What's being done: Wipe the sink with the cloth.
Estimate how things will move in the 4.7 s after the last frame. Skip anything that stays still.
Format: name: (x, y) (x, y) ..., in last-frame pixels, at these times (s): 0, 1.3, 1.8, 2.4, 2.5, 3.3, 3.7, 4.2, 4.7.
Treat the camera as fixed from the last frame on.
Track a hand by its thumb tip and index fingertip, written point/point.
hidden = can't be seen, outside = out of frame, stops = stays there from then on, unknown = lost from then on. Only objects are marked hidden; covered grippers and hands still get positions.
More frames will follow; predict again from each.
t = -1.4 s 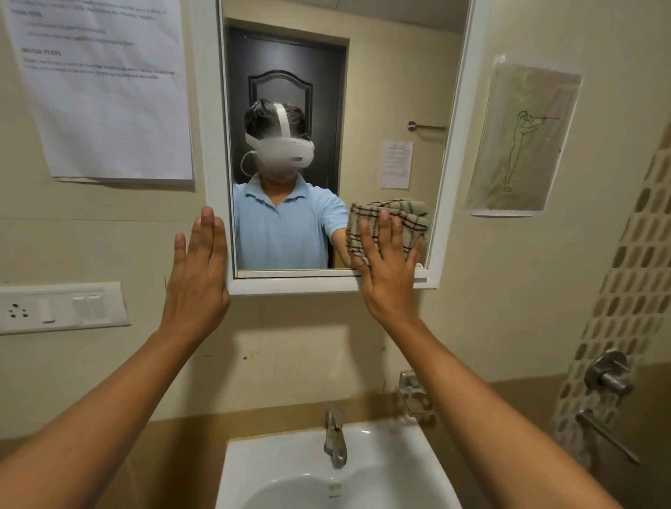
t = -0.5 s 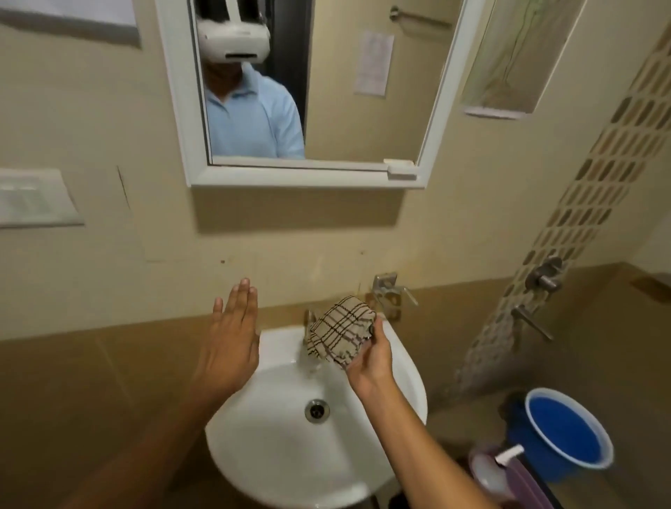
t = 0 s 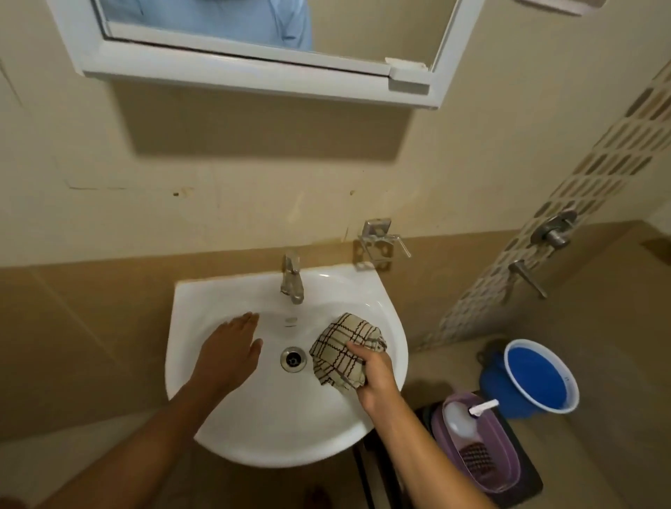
beige plaid cloth: (345, 351) (362, 286) (351, 276) (314, 305) (294, 307) (256, 295) (208, 300) (222, 293) (191, 353)
left hand: (260, 335)/(254, 308) (265, 305)/(229, 285) (266, 303)/(229, 284) (235, 316)/(213, 292) (217, 323)/(201, 297) (196, 327)/(187, 300) (186, 332)/(180, 302) (184, 337)/(174, 307) (161, 361)/(169, 353)
right hand: (344, 348)/(344, 336) (350, 299)/(353, 276) (337, 284)/(344, 267) (300, 324)/(295, 298) (285, 328)/(281, 298) (236, 301)/(254, 285) (184, 309)/(197, 289) (197, 299)/(217, 278) (171, 380)/(178, 346)

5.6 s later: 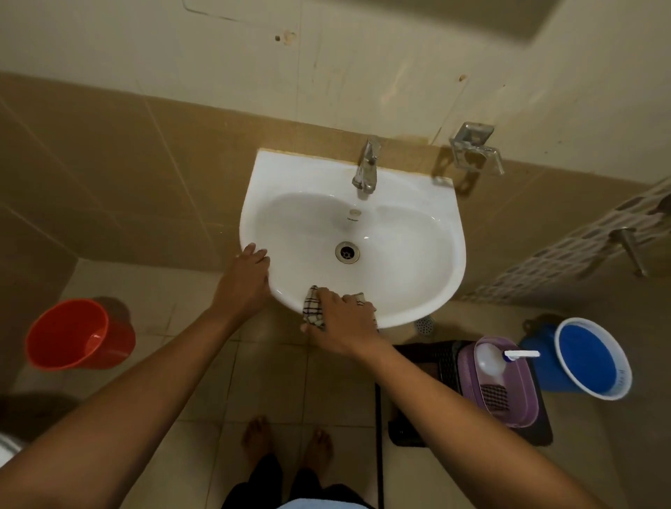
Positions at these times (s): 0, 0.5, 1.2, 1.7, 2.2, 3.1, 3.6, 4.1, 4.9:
beige plaid cloth: (327, 309) (312, 302) (443, 253) (398, 205) (427, 239) (327, 280) (399, 217) (317, 226) (288, 265)
left hand: (263, 273)/(263, 269) (262, 276)/(260, 271) (271, 274)/(262, 259) (274, 268)/(268, 233) (283, 235)/(277, 198) (265, 223)/(273, 197) (267, 221)/(273, 195) stops
right hand: (302, 323)/(319, 290) (297, 315)/(306, 287) (428, 269)/(429, 247) (390, 216)/(389, 193) (425, 255)/(417, 229) (319, 287)/(320, 265) (405, 214)/(415, 224) (307, 224)/(334, 223) (295, 264)/(299, 252)

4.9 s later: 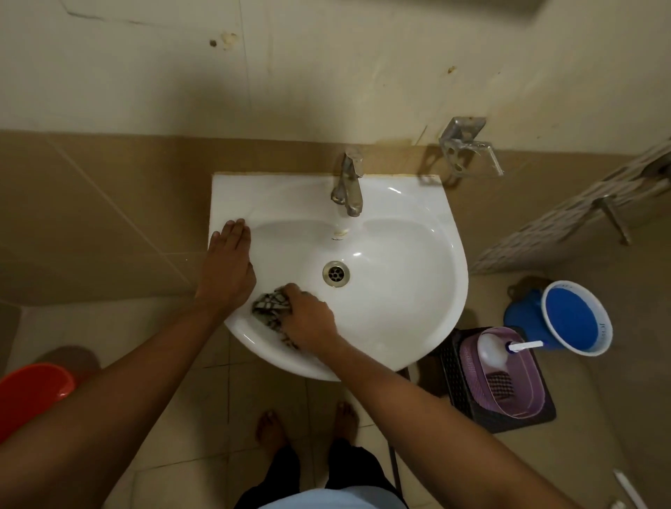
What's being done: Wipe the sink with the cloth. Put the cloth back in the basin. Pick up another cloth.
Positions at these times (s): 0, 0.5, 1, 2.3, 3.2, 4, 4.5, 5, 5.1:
beige plaid cloth: (275, 312) (321, 279) (433, 309) (612, 364) (523, 361) (523, 363) (541, 377) (518, 394) (512, 397)
dark brown checked cloth: (500, 385) (500, 385) (500, 385) (500, 385) (500, 385) (517, 382) (568, 436) (552, 431) (549, 429)
left hand: (242, 262)/(243, 228) (290, 241)/(304, 252) (402, 287)/(398, 274) (595, 348)/(600, 342) (514, 354)/(519, 343) (514, 355)/(519, 344) (534, 379)/(536, 371) (520, 394)/(517, 399) (513, 389)/(512, 395)
right hand: (284, 311)/(285, 292) (340, 284)/(330, 256) (469, 276)/(421, 271) (596, 361)/(595, 352) (519, 380)/(519, 372) (520, 383)/(525, 373) (563, 425)/(569, 442) (548, 421)/(554, 437) (545, 420)/(550, 434)

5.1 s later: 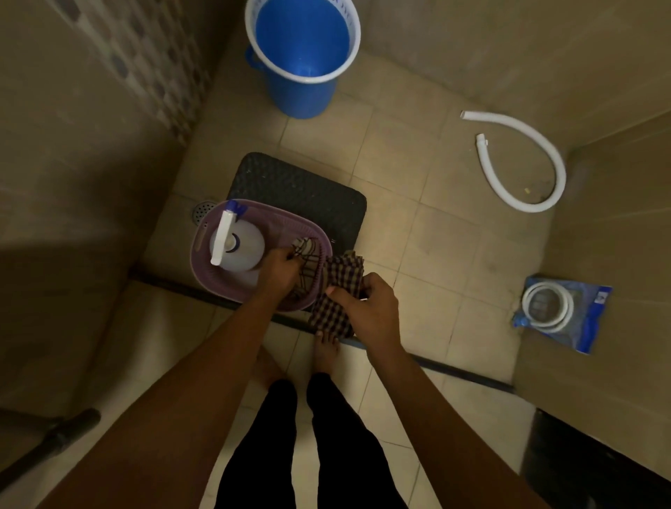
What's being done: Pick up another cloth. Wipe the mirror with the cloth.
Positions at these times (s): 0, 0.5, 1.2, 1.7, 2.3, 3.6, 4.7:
dark brown checked cloth: (339, 295) (335, 284) (262, 265) (152, 316) outside hidden hidden
left hand: (297, 258)/(305, 260) (299, 260)/(298, 267) (216, 272)/(259, 261) outside/(31, 384) unknown
right hand: (329, 285)/(348, 290) (328, 280)/(345, 279) (244, 278)/(267, 276) (99, 393)/(94, 334) unknown

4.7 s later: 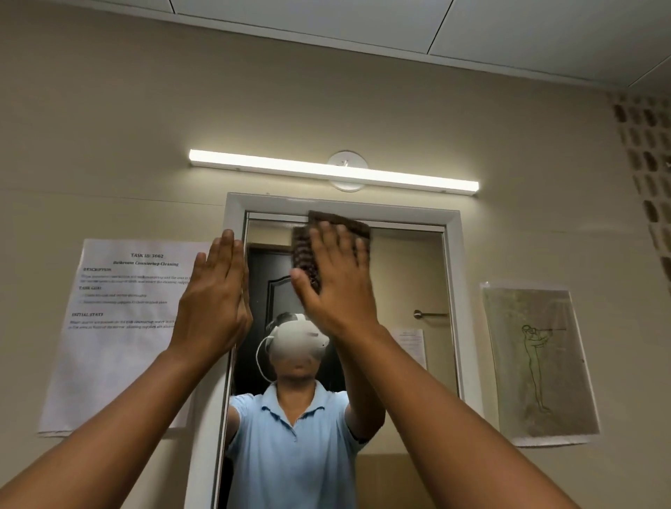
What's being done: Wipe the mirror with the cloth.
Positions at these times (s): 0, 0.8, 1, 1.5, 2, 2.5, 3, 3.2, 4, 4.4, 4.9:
dark brown checked cloth: (329, 250) (427, 253) (362, 252) (264, 257) (382, 272) (391, 315) (265, 332) (302, 357) (372, 401) (255, 429) (414, 442)
left hand: (236, 291)/(237, 241) (237, 290)/(238, 243) (231, 296)/(235, 242) (232, 291)/(226, 248) (220, 322)/(229, 267) (213, 348)/(225, 288) (214, 365)/(217, 311) (204, 381)/(218, 320) (207, 427)/(217, 361) (194, 469)/(203, 404) (186, 503)/(207, 421)
right hand: (294, 269)/(317, 224) (394, 257)/(437, 233) (331, 260)/(367, 227) (240, 277)/(255, 233) (362, 290)/(380, 249) (364, 331)/(396, 295) (238, 363)/(258, 311) (283, 389)/(298, 333) (337, 422)/(375, 380) (222, 466)/(246, 403) (386, 466)/(415, 413)

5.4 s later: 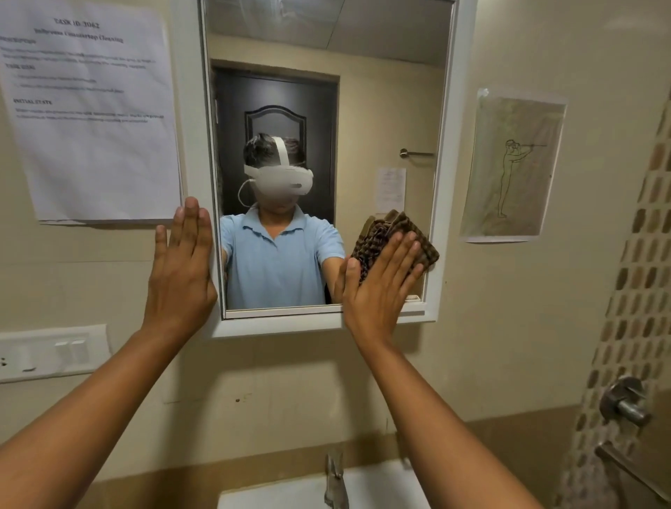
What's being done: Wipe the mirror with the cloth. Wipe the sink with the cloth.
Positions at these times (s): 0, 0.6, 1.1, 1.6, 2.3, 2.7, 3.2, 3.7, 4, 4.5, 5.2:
dark brown checked cloth: (392, 250) (253, 275) (262, 317) (404, 276) (361, 296) (379, 472) outside outside (387, 487) (367, 500) (400, 485)
left hand: (205, 263)/(200, 207) (202, 271)/(199, 222) (213, 315)/(204, 259) (217, 350)/(213, 297) (248, 392)/(235, 345) (291, 491)/(273, 443) outside outside/(297, 496) outside/(294, 488) outside/(285, 492) outside/(286, 490)
right hand: (360, 256)/(405, 238) (221, 305)/(247, 254) (262, 335)/(240, 322) (425, 284)/(406, 262) (385, 311)/(366, 286) (385, 474)/(374, 456) outside outside (377, 496)/(386, 477) outside/(351, 492) (372, 507)/(397, 467)

